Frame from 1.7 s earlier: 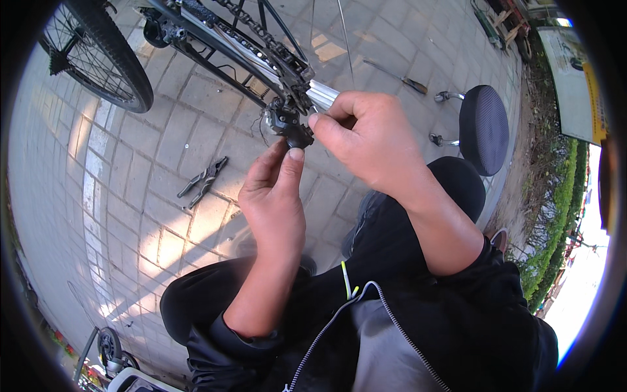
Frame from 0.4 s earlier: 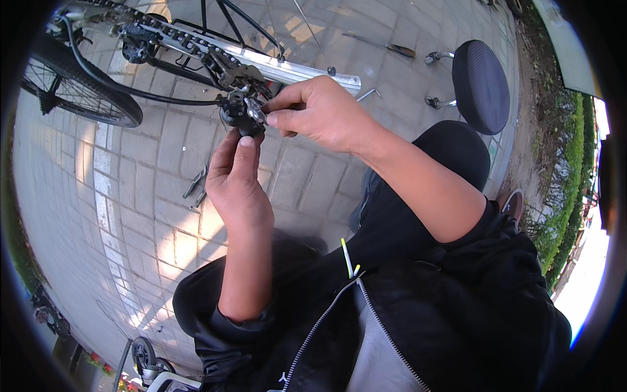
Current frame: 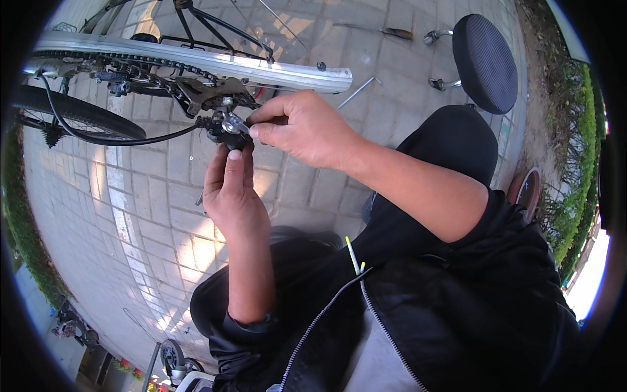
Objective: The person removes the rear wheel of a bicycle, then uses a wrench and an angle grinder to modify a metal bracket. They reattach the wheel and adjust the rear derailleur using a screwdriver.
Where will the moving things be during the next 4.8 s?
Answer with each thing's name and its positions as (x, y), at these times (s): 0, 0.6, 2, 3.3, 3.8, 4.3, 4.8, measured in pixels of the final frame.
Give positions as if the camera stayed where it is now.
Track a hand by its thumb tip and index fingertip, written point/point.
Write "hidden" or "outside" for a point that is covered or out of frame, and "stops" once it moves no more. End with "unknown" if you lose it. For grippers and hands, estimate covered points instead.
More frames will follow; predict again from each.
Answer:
black rear derailleur with silver bracket: (230, 130) (229, 130) (229, 131) (246, 115) (249, 112) (277, 84) (278, 78)
long silver hex key: (358, 91) (358, 91) (358, 91) (358, 91) (358, 91) (299, 164) (169, 348)
left hand: (230, 153)/(225, 140) (233, 151)/(226, 140) (236, 155)/(227, 142) (290, 149)/(293, 145) (340, 113)/(336, 110) (307, 124)/(305, 124) (148, 185)/(172, 186)
right hand: (255, 133)/(253, 128) (255, 133)/(254, 129) (269, 136)/(257, 130) (267, 139)/(271, 101) (271, 138)/(271, 97) (294, 103)/(292, 78) (298, 92)/(296, 69)

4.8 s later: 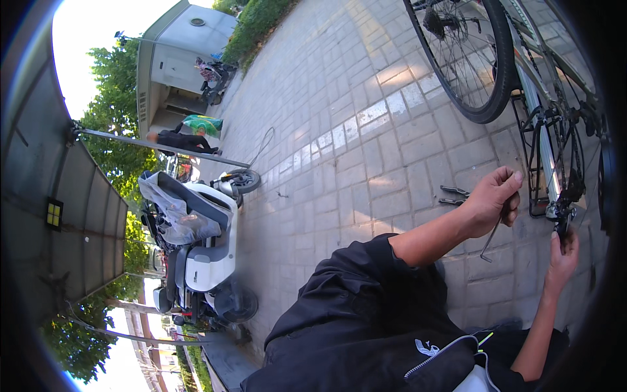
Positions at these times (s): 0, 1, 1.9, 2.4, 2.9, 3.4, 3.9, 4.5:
black rear derailleur with silver bracket: (561, 215) (553, 213) (548, 211) (546, 210) (552, 214) stops
long silver hex key: (493, 233) (550, 224) (552, 223) (553, 222) (537, 217) (529, 220) (522, 218) (539, 210)
left hand: (523, 173)/(519, 187) (533, 228)/(531, 222) (523, 220)/(521, 219) (524, 217)/(520, 213) (523, 221)/(521, 218) (517, 224)/(516, 220) (508, 215)/(510, 219) (491, 187)/(498, 205)
right hand: (559, 234)/(568, 223) (543, 232)/(558, 221) (552, 230)/(553, 218) (552, 227)/(553, 212) (545, 238)/(560, 212) (545, 232)/(560, 209) stops

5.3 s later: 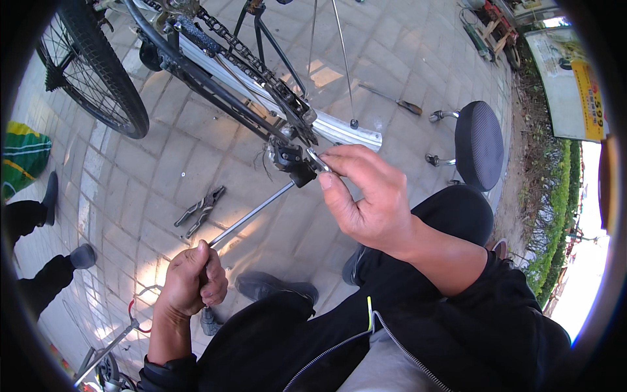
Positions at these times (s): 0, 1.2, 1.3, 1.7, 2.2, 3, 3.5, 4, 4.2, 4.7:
long silver hex key: (250, 216) (248, 221) (247, 221) (240, 222) (232, 216) (223, 213) (222, 212) (222, 206) (223, 206) (229, 210)
left hand: (197, 239)/(210, 274) (192, 235)/(213, 236) (192, 234)/(211, 232) (188, 251)/(170, 226) (203, 254)/(206, 231) (180, 262)/(191, 225) (171, 246)/(196, 258) (186, 248)/(185, 231) (175, 233)/(188, 231) (185, 242)/(175, 216)
right hand: (323, 176)/(326, 159) (328, 195)/(327, 173) (326, 193)/(327, 172) (314, 171)/(316, 161) (315, 172)/(306, 150) (315, 165)/(292, 135) (312, 165)/(288, 142) stops

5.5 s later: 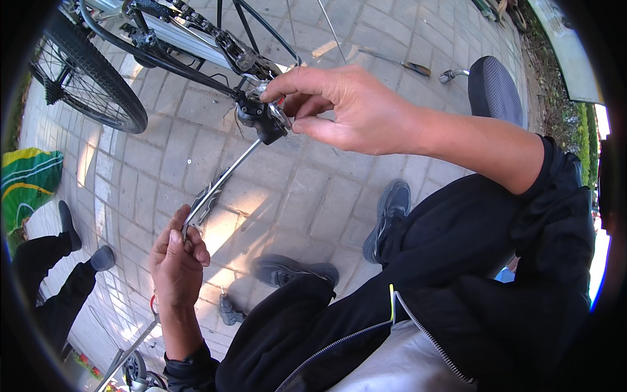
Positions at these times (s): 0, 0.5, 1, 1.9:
black rear derailleur with silver bracket: (263, 118) (288, 95) stops
long silver hex key: (220, 181) (231, 161) (252, 139) (246, 158)
left hand: (170, 229)/(186, 208) (196, 190)/(219, 190) (224, 161)/(232, 165) (220, 191)/(211, 187)
right hand: (301, 119)/(270, 99) (315, 112)/(293, 77) unknown

